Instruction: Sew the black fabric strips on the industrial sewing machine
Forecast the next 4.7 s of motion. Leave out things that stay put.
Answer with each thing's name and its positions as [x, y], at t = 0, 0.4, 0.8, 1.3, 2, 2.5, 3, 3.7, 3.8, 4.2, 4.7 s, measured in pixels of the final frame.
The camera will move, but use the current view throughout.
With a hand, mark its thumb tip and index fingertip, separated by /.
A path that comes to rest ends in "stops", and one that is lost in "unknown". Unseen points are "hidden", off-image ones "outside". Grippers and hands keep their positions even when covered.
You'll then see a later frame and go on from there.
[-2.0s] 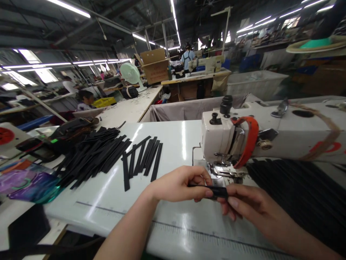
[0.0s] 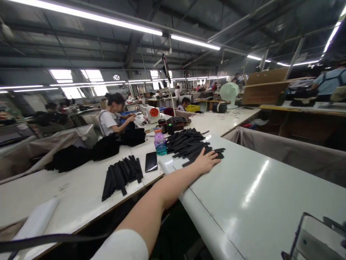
small bunch of black fabric strips: [211, 154] [200, 154] hidden hidden hidden hidden hidden hidden hidden hidden hidden
left hand: [214, 163]/[221, 161] [241, 174]/[242, 174] [315, 244]/[321, 253] [319, 248]/[332, 258] outside outside outside outside outside outside outside

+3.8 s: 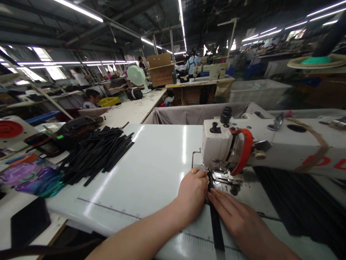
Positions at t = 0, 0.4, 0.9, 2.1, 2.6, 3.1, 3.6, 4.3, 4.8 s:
black fabric strip: [215, 215] [212, 196] [210, 183] [205, 167] [207, 200] [212, 202] [213, 202] [211, 183] [210, 174]
left hand: [208, 180]/[208, 188] [207, 178]/[210, 184] [207, 179]/[210, 184] [202, 166]/[203, 166] [206, 184]/[209, 187] [211, 187]/[215, 191] [210, 185]/[214, 188] [209, 181]/[211, 187] [212, 181]/[212, 186]
right hand: [230, 209]/[209, 196] [228, 204]/[214, 202] [226, 197]/[213, 194] [226, 194]/[213, 187] [221, 196]/[209, 187] [221, 194]/[212, 187] [224, 192]/[212, 186] [221, 200]/[215, 204] [223, 192]/[213, 185]

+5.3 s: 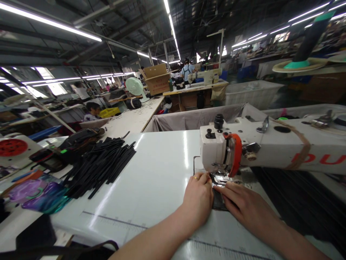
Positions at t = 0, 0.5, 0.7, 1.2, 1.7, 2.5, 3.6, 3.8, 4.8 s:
black fabric strip: [212, 178] [212, 178] [212, 178] [212, 177] [195, 170] [171, 159] stops
black fabric strip: hidden hidden hidden hidden hidden [220, 222] [219, 217] [220, 217] [212, 185]
left hand: [212, 187]/[214, 183] [211, 188]/[213, 185] [211, 188]/[213, 185] [211, 188]/[213, 184] [205, 175]/[210, 174] [209, 188]/[210, 184] [212, 189]/[212, 188] [212, 189]/[212, 186] [211, 184]/[214, 188]
right hand: [226, 195]/[216, 188] [227, 194]/[217, 188] [226, 194]/[217, 188] [225, 194]/[216, 187] [261, 181]/[261, 182] [225, 212]/[211, 206] [226, 209]/[213, 199] [225, 209]/[212, 199] [231, 200]/[216, 195]

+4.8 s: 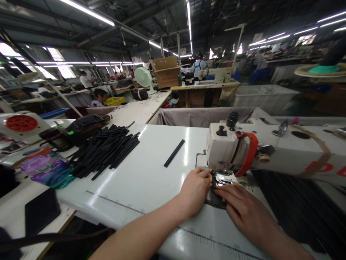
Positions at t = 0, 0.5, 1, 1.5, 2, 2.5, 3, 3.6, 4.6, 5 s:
black fabric strip: [175, 153] [175, 153] [175, 153] [158, 146] [132, 155] stops
black fabric strip: [214, 183] [214, 179] [215, 181] [218, 182] [210, 173] [222, 203] [217, 204] [218, 204] [216, 180] [216, 178]
left hand: [212, 182]/[214, 186] [213, 183]/[214, 186] [213, 183]/[215, 187] [160, 154]/[165, 150] [203, 168]/[205, 168] [211, 188]/[211, 188] [213, 189]/[213, 188] [214, 187]/[215, 185] stops

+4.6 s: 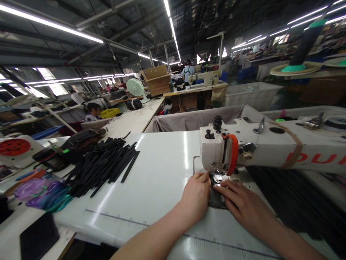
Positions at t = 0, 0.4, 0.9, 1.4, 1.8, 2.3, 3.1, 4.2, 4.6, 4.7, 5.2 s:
black fabric strip: [212, 181] [212, 179] [212, 178] [210, 176] [204, 163] [204, 164] [211, 176] [147, 165] stops
black fabric strip: hidden hidden hidden hidden hidden hidden hidden [224, 207] [217, 202] stops
left hand: [210, 186]/[214, 186] [210, 187]/[213, 186] [211, 186]/[213, 188] [207, 179]/[212, 180] [207, 177]/[210, 179] [207, 179]/[210, 179] [204, 178]/[209, 178] [213, 184]/[210, 185] [209, 182]/[208, 182] [211, 184]/[210, 189] [212, 186]/[214, 193]
right hand: [229, 195]/[216, 188] [228, 195]/[215, 187] [228, 195]/[215, 187] [225, 193]/[220, 189] [225, 194]/[221, 188] [225, 193]/[220, 189] [226, 194]/[220, 191] [228, 203]/[217, 201] [233, 207]/[214, 196] [231, 207]/[214, 196] [229, 209]/[213, 199]

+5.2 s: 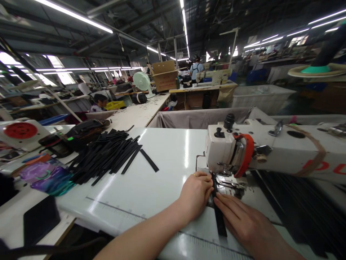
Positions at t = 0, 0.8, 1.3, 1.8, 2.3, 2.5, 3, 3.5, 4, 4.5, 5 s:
black fabric strip: [217, 205] [217, 193] [215, 184] [214, 179] [215, 178] [215, 178] [177, 166] [213, 218] [217, 219] [218, 213] [215, 192]
left hand: [214, 187]/[216, 194] [212, 183]/[216, 190] [213, 184]/[216, 189] [214, 184]/[214, 190] [215, 183]/[214, 189] [214, 183]/[214, 189] [203, 169]/[204, 173] [212, 190]/[216, 195] [213, 189]/[218, 194] [213, 186]/[217, 191] [211, 186]/[215, 193]
right hand: [231, 212]/[215, 201] [230, 208]/[220, 210] [225, 198]/[217, 193] [225, 196]/[216, 187] [226, 196]/[217, 187] [227, 196]/[216, 187] [227, 196]/[217, 187] [226, 197]/[217, 188] [226, 197]/[217, 187] [228, 198]/[217, 190] [225, 211]/[225, 219]

